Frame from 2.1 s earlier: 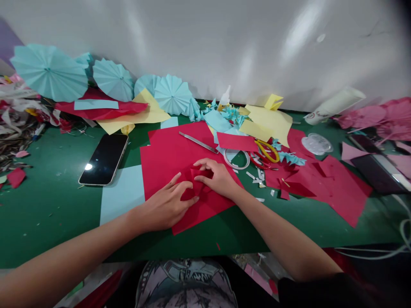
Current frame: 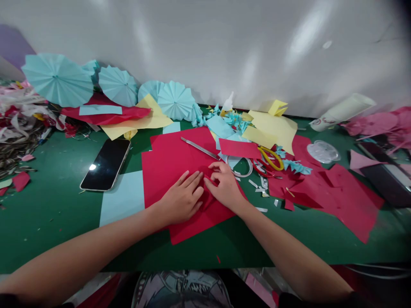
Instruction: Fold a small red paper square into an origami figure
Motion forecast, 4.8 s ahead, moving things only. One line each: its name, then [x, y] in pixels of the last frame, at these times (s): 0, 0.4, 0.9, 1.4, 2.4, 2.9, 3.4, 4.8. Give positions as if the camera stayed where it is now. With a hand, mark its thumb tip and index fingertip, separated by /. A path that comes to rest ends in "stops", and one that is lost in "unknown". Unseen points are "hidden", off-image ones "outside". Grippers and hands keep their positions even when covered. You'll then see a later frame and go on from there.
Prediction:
left hand: [201, 200]/[200, 190] [202, 203]/[198, 193] [202, 203]/[198, 195] [201, 205]/[202, 190] [199, 220]/[201, 214] [200, 223]/[203, 213] [200, 219]/[205, 204] [205, 197]/[207, 180]
right hand: [207, 177]/[215, 186] [206, 184]/[210, 186] [204, 196]/[204, 187] [209, 188]/[208, 186] [199, 194]/[201, 168] [211, 191]/[209, 167] [215, 190]/[208, 178] [217, 186]/[216, 187]

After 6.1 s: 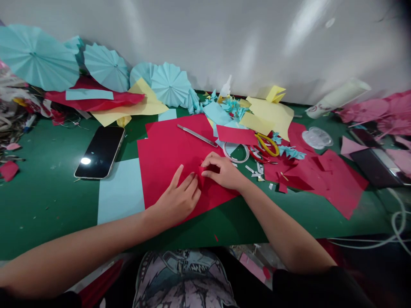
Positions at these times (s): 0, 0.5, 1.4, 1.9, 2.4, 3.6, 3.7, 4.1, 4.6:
left hand: [196, 194]/[198, 187] [198, 213]/[199, 196] [199, 212]/[200, 193] [199, 212]/[201, 193] [198, 213]/[202, 196] [198, 212]/[202, 194] [199, 212]/[202, 194] [199, 211]/[202, 190] [199, 211]/[201, 191]
right hand: [201, 173]/[203, 170] [200, 174]/[205, 172] [198, 172]/[202, 170] [200, 172]/[202, 171] [199, 175]/[201, 173] [195, 172]/[199, 170] [196, 172]/[197, 169] [196, 173]/[199, 166] [197, 171]/[195, 166]

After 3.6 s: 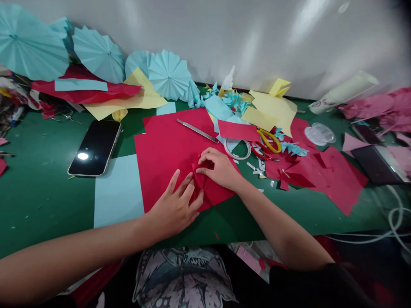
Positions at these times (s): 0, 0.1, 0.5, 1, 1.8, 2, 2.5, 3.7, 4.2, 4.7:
left hand: [199, 209]/[202, 192] [199, 209]/[202, 191] [199, 209]/[202, 187] [199, 209]/[201, 188] [199, 209]/[203, 188] [200, 209]/[203, 189] [199, 209]/[204, 188] [200, 208]/[203, 182] [200, 209]/[201, 185] [202, 212]/[203, 187]
right hand: [196, 169]/[199, 166] [196, 169]/[198, 166] [196, 169]/[200, 163] [197, 168]/[195, 162] [198, 168]/[194, 162] [198, 169]/[192, 164] [198, 167]/[194, 161] [198, 166]/[202, 166] [201, 163]/[202, 165] [202, 163]/[203, 165]

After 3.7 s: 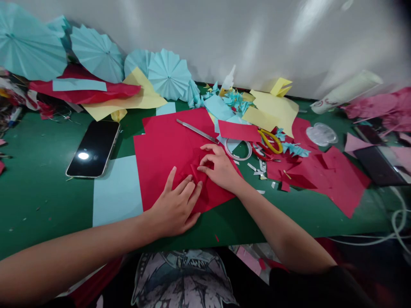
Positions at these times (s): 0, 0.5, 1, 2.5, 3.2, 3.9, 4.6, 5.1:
left hand: [200, 210]/[203, 184] [200, 211]/[201, 186] [202, 214]/[203, 188] [191, 221]/[207, 195] [188, 225]/[208, 190] [189, 227]/[207, 192] [195, 208]/[204, 186] [191, 201]/[198, 191]
right hand: [198, 167]/[202, 167] [201, 164]/[202, 166] [202, 164]/[203, 166] [196, 175]/[198, 144] [203, 184]/[201, 144] [207, 161]/[208, 137] [211, 173]/[200, 173] [204, 175]/[198, 174]

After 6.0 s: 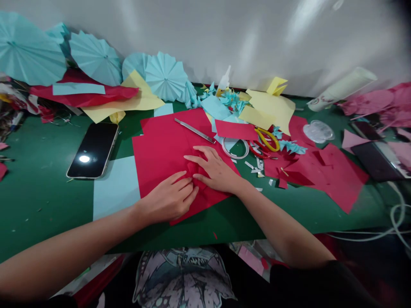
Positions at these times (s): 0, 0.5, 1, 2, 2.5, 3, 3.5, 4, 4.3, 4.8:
small folded red paper square: [195, 178] [196, 178] [196, 179] [202, 175] [201, 174] [199, 177] [201, 175] [201, 172] [195, 169] [195, 171]
left hand: [191, 196]/[199, 189] [192, 200]/[198, 191] [190, 202]/[197, 196] [189, 199]/[198, 188] [190, 200]/[194, 185] [189, 197]/[194, 188] [190, 192]/[194, 184] [197, 191]/[199, 175] [187, 171]/[194, 176] [196, 180]/[194, 197]
right hand: [193, 175]/[185, 157] [195, 173]/[189, 173] [196, 175]/[186, 163] [206, 172]/[212, 168] [205, 180]/[207, 170] [200, 178]/[199, 166] [205, 185]/[208, 177] [204, 172]/[205, 167] [206, 164]/[204, 149] [207, 159]/[204, 150]

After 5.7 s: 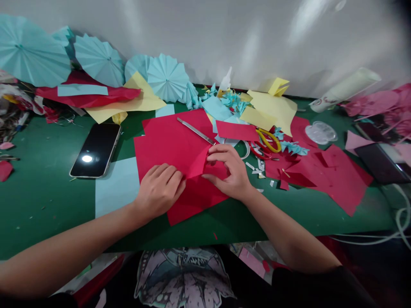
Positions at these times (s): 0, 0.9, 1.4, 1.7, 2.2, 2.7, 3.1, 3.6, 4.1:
small folded red paper square: [198, 169] [203, 176] [201, 174] [200, 174] [197, 175] [197, 178] stops
left hand: [183, 178]/[179, 181] [194, 197]/[197, 181] [188, 201]/[198, 190] [187, 209]/[200, 198] [185, 212]/[200, 198] [183, 212]/[200, 198] [185, 212]/[202, 188] [183, 212]/[200, 198] [185, 213]/[202, 195]
right hand: [203, 174]/[206, 162] [208, 189]/[211, 178] [207, 177]/[214, 176] [207, 178]/[214, 177] [200, 175]/[207, 174] [195, 171]/[201, 169] stops

